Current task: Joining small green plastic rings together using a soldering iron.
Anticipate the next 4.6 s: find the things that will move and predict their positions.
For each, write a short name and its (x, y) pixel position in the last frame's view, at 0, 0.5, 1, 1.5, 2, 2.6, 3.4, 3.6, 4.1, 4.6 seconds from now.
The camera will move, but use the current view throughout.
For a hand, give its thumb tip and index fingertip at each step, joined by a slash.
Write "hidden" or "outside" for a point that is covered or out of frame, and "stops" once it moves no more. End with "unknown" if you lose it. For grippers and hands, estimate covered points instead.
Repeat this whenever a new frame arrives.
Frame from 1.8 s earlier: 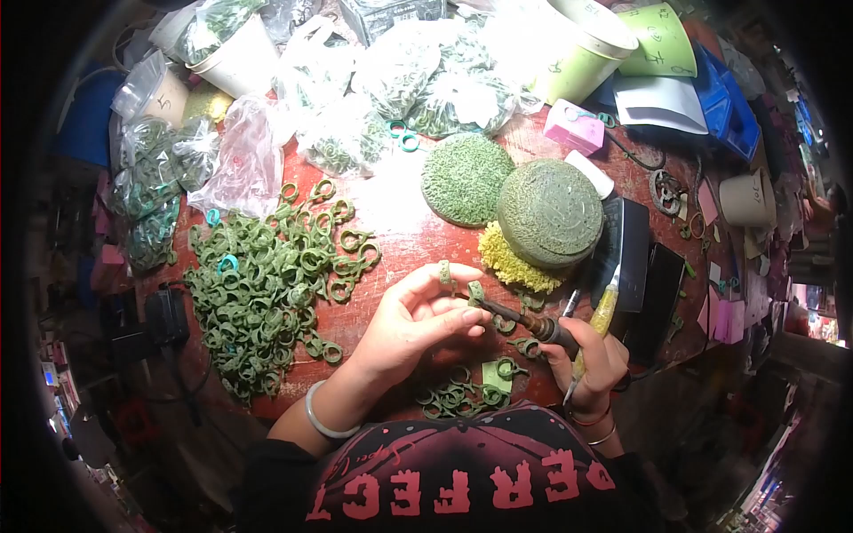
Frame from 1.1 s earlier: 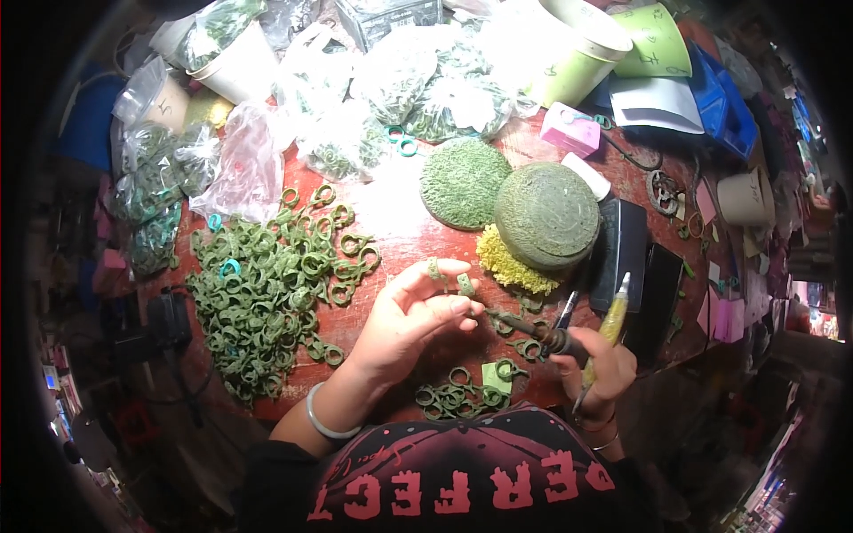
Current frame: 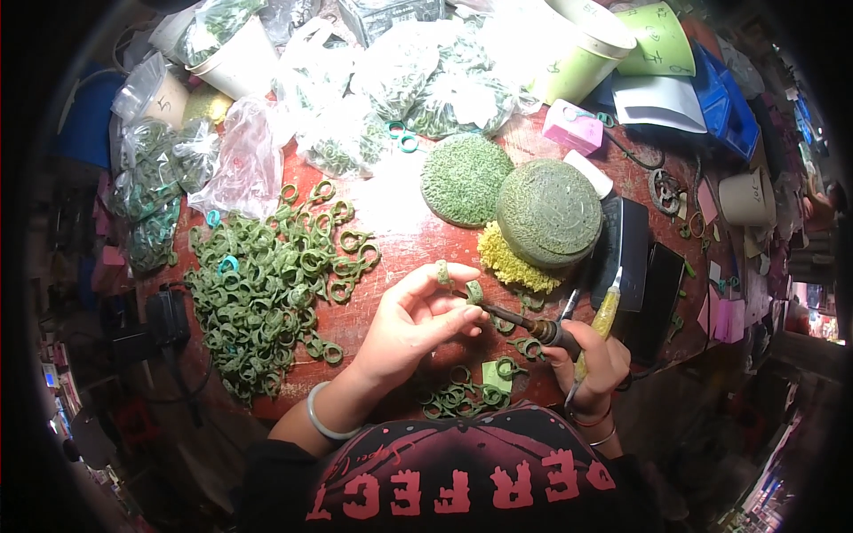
soldering iron: (545, 330) (544, 328) (545, 329) (572, 313) (554, 328) (548, 329) (565, 325) (573, 312) (559, 327) (554, 329)
yellow-handled craft knife: (604, 316) (601, 312) (603, 313) (628, 311) (611, 313) (605, 313) (624, 315) (629, 311) (617, 314) (611, 314)
right hand: (542, 344)/(568, 324) (538, 343)/(565, 324) (538, 345)/(566, 323) (572, 328)/(595, 316) (540, 345)/(572, 320) (539, 343)/(568, 321) (557, 336)/(586, 319) (568, 329)/(594, 313) (547, 342)/(578, 319) (542, 345)/(574, 320)

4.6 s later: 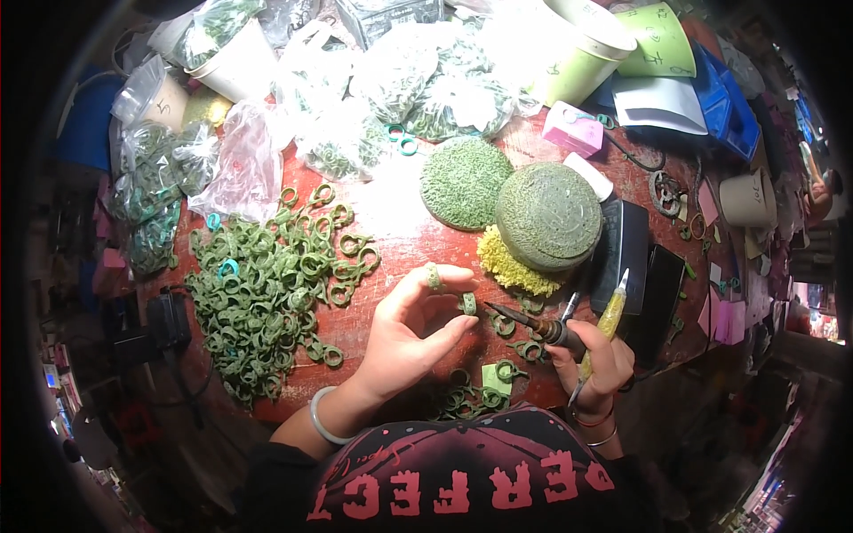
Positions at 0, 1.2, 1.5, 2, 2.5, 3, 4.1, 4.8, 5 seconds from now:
left hand: (468, 323)/(466, 275) (464, 331)/(460, 273) (464, 332)/(460, 273) (464, 327)/(466, 292) (459, 318)/(469, 301) (458, 313)/(469, 285) unknown

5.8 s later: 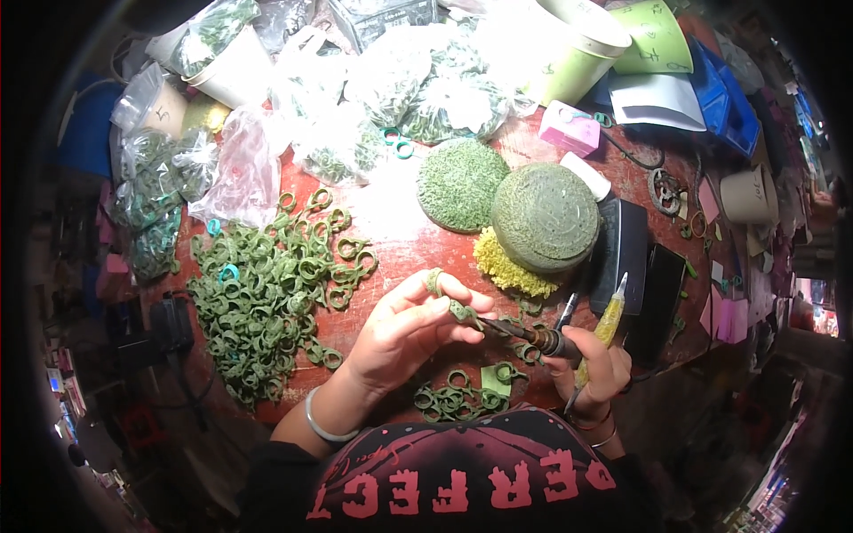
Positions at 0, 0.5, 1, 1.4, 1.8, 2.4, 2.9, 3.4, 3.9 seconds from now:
soldering iron: (549, 342) (543, 343) (538, 343) (537, 343) (571, 320) (551, 341) (544, 343) stops
yellow-handled craft knife: (609, 321) (601, 321) (597, 319) (594, 319) (629, 315) (610, 320) (601, 319) stops
right hand: (539, 358)/(568, 329) (535, 360)/(564, 331) (530, 359)/(559, 334) (530, 358)/(559, 333) (561, 335)/(590, 318) (539, 356)/(570, 329) (534, 359)/(564, 333) stops

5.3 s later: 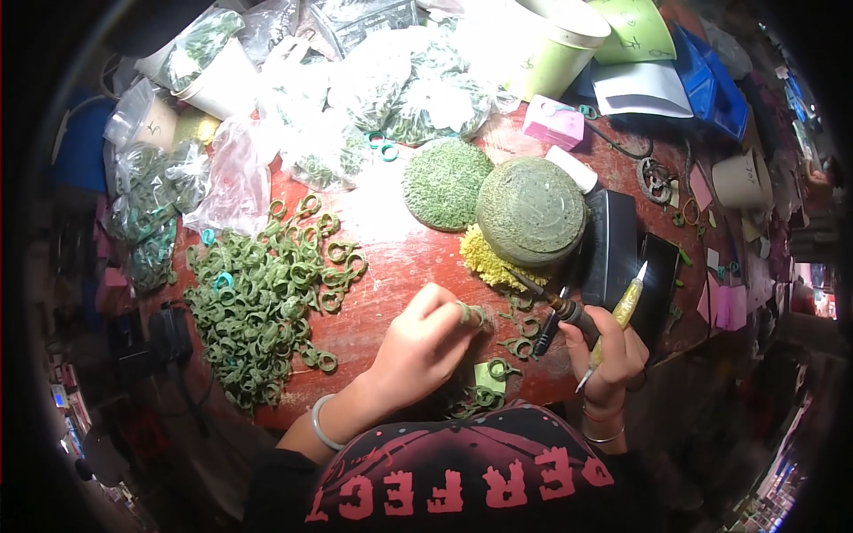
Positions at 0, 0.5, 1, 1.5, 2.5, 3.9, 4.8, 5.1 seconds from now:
soldering iron: (568, 309) (562, 321) (548, 328) (548, 329) (542, 330) (553, 324) (568, 321) (546, 335)
yellow-handled craft knife: (625, 305) (622, 309) (603, 309) (603, 308) (598, 309) (611, 308) (626, 310) (607, 311)
green plastic ring: (464, 313) (436, 296) (435, 299) (438, 298) (435, 298) (430, 292) (430, 303) (428, 302)
green plastic ring: (480, 320) (460, 299) (464, 299) (466, 297) (466, 301) (463, 297) (463, 306) (463, 306)
left hand: (467, 334)/(466, 323) (461, 321)/(465, 309) (458, 316)/(460, 309) (460, 318)/(465, 306) (460, 321)/(462, 309) (454, 308)/(457, 302) (457, 326)/(466, 314) (455, 329)/(463, 314)
right hand: (563, 320)/(586, 307) (551, 334)/(582, 314) (536, 342)/(566, 318) (536, 342)/(564, 319) (533, 345)/(562, 321) (543, 336)/(573, 315) (557, 334)/(587, 315) (536, 348)/(567, 323)

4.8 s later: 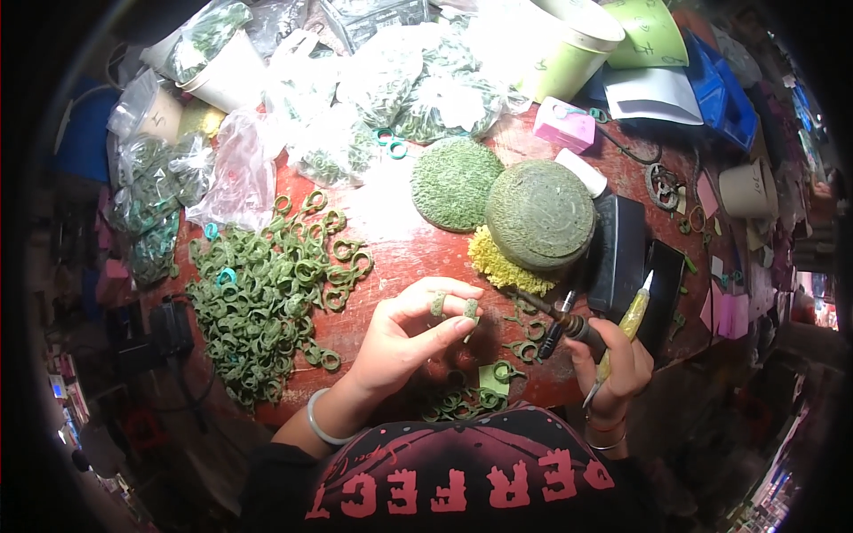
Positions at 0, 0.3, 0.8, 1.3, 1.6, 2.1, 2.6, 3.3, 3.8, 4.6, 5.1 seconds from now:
soldering iron: (573, 325) (551, 338) (547, 336) (543, 335) (542, 335) (557, 334) (553, 335) (545, 334) stops
yellow-handled craft knife: (632, 316) (612, 317) (605, 315) (601, 315) (600, 315) (615, 315) (613, 316) (602, 313) stops
right hand: (562, 337)/(593, 320) (541, 351)/(573, 327) (539, 352)/(569, 328) (535, 351)/(565, 326) (535, 350)/(564, 326) (549, 345)/(577, 324) (547, 344)/(577, 324) (538, 348)/(566, 327) stops

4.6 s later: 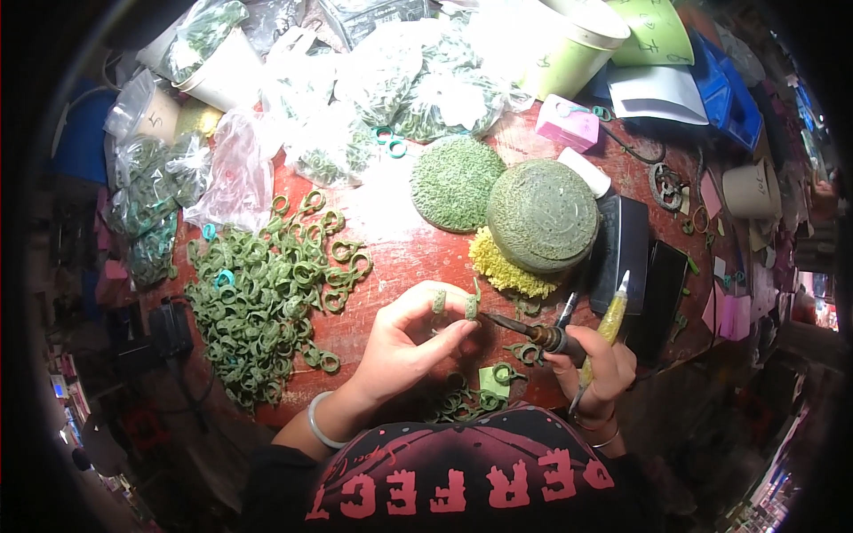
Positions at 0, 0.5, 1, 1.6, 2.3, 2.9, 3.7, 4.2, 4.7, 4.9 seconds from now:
soldering iron: (550, 338) (547, 337) (547, 335) (575, 313) (557, 333) (562, 320) (557, 310) (573, 316) stops
yellow-handled craft knife: (612, 318) (606, 317) (604, 317) (630, 309) (616, 313) (623, 312) (614, 308) (630, 311) stops
green plastic ring: (439, 301) (439, 304) (438, 304) (441, 303) (440, 305) (497, 339) (421, 284) (434, 293) (521, 310) (516, 303)
green plastic ring: (528, 353) (528, 353) (528, 353) (528, 353) (528, 353) (528, 353) (451, 306) (490, 320) hidden hidden
left hand: (463, 328)/(468, 317) (466, 330)/(467, 317) (463, 326)/(468, 320) (466, 326)/(470, 314) (466, 328)/(468, 323) (491, 365)/(500, 350) (442, 307)/(445, 303) (458, 312)/(461, 304) (510, 336)/(527, 323) (504, 319)/(521, 306)
right hand: (539, 354)/(571, 330) (539, 351)/(569, 328) (537, 349)/(566, 327) (575, 326)/(600, 313) (547, 347)/(575, 326) (559, 331)/(586, 316) (553, 323)/(581, 313) (558, 328)/(590, 312) (563, 332)/(601, 315) (560, 330)/(596, 316)

